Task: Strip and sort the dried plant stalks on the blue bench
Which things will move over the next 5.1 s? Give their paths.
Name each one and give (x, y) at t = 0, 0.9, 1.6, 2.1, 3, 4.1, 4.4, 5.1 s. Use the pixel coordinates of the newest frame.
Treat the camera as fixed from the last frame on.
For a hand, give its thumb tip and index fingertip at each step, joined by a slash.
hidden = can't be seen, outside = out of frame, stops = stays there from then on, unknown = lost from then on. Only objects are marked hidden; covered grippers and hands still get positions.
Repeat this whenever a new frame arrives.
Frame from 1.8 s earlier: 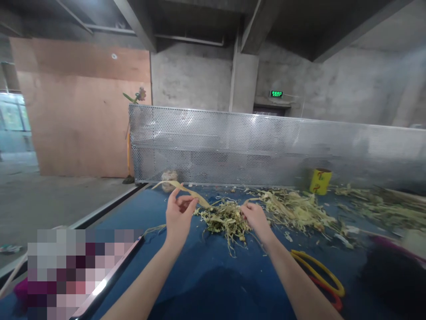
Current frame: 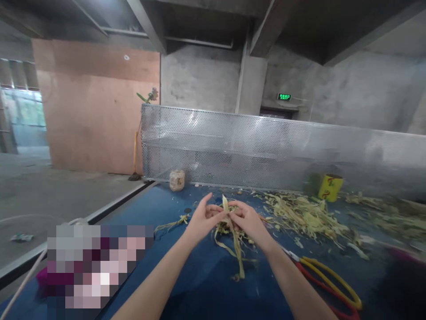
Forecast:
long pale dried plant stalk: (230, 222) (228, 235) (230, 235) (225, 233) (222, 235) (226, 232) (226, 228) (229, 228)
left hand: (226, 214)/(213, 194) (227, 219)/(215, 194) (225, 218)/(206, 190) (225, 216)/(211, 190) (221, 212)/(208, 190) (225, 215)/(211, 194) (226, 217)/(211, 195) (227, 215)/(203, 190)
right hand: (228, 213)/(226, 208) (226, 216)/(230, 226) (229, 219)/(231, 227) (231, 216)/(235, 225) (226, 220)/(229, 229) (226, 220)/(225, 224) (228, 217)/(229, 223) (228, 215)/(229, 221)

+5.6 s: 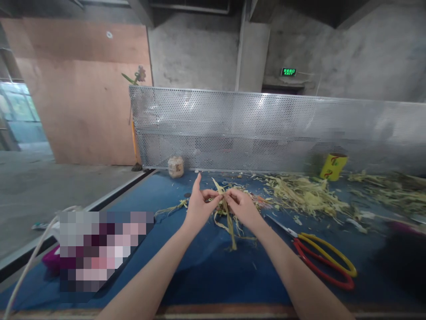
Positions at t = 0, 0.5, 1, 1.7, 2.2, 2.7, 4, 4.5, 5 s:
long pale dried plant stalk: (226, 206) (220, 200) (222, 200) (224, 206) (227, 199) (223, 200) (227, 194) (223, 199) (221, 203)
left hand: (222, 196)/(199, 174) (224, 199)/(214, 189) (219, 193)/(200, 183) (223, 196)/(200, 178) (223, 195)/(206, 177) (222, 193)/(206, 174) (227, 197)/(211, 173) (223, 197)/(197, 174) (222, 197)/(200, 173)

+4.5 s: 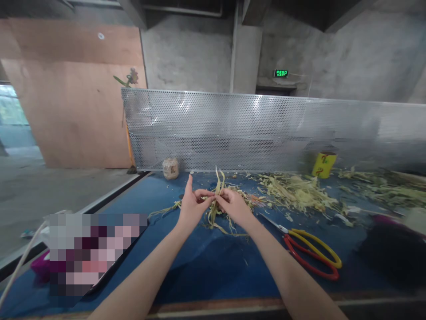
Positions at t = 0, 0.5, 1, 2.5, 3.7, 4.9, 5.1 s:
long pale dried plant stalk: (216, 199) (214, 203) (214, 196) (213, 194) (208, 191) (216, 214) (212, 214)
left hand: (215, 197)/(190, 175) (214, 197)/(193, 175) (213, 195)/(195, 171) (220, 204)/(204, 178) (213, 208)/(213, 174) (216, 199)/(209, 177) (214, 197)/(206, 178)

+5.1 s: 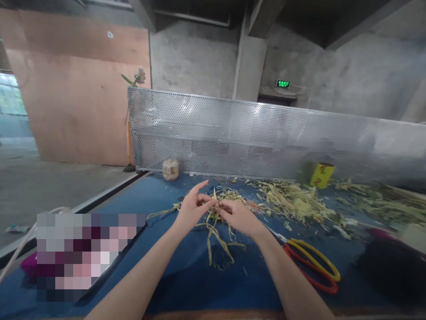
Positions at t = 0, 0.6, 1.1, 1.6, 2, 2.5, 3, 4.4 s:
long pale dried plant stalk: (214, 219) (208, 218) (211, 225) (208, 219) (209, 217) (212, 218) (213, 213) (218, 208)
left hand: (216, 201)/(209, 181) (216, 207)/(204, 180) (217, 209)/(203, 183) (219, 206)/(205, 183) (219, 205)/(198, 184) (219, 206)/(196, 181) (218, 200)/(198, 179) (217, 201)/(200, 175)
right hand: (217, 210)/(219, 218) (220, 210)/(223, 218) (220, 212)/(228, 218) (220, 206)/(226, 215) (221, 205)/(222, 213) (221, 206)/(224, 214) (223, 201)/(226, 209) (221, 201)/(227, 212)

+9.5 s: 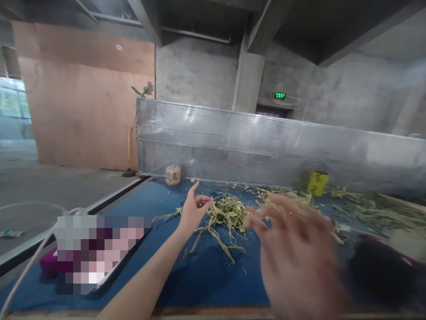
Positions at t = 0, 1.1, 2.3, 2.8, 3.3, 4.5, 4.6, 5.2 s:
long pale dried plant stalk: (209, 213) (214, 212) (215, 214) (218, 215) (216, 212) (217, 208) (218, 208) (227, 239)
short pale peeled plant strip: hidden hidden hidden hidden hidden (227, 190) (227, 191) (259, 190)
left hand: (212, 201)/(199, 182) (212, 209)/(207, 182) (220, 209)/(211, 194) (220, 211)/(212, 194) (217, 208)/(210, 187) (219, 207)/(206, 185) (219, 207)/(206, 185) (229, 239)/(228, 200)
right hand: (254, 220)/(245, 212) (219, 213)/(220, 216) (224, 201)/(222, 202) (221, 206)/(219, 212) (219, 205)/(222, 214) (220, 202)/(221, 210) (220, 201)/(222, 210) (255, 190)/(250, 198)

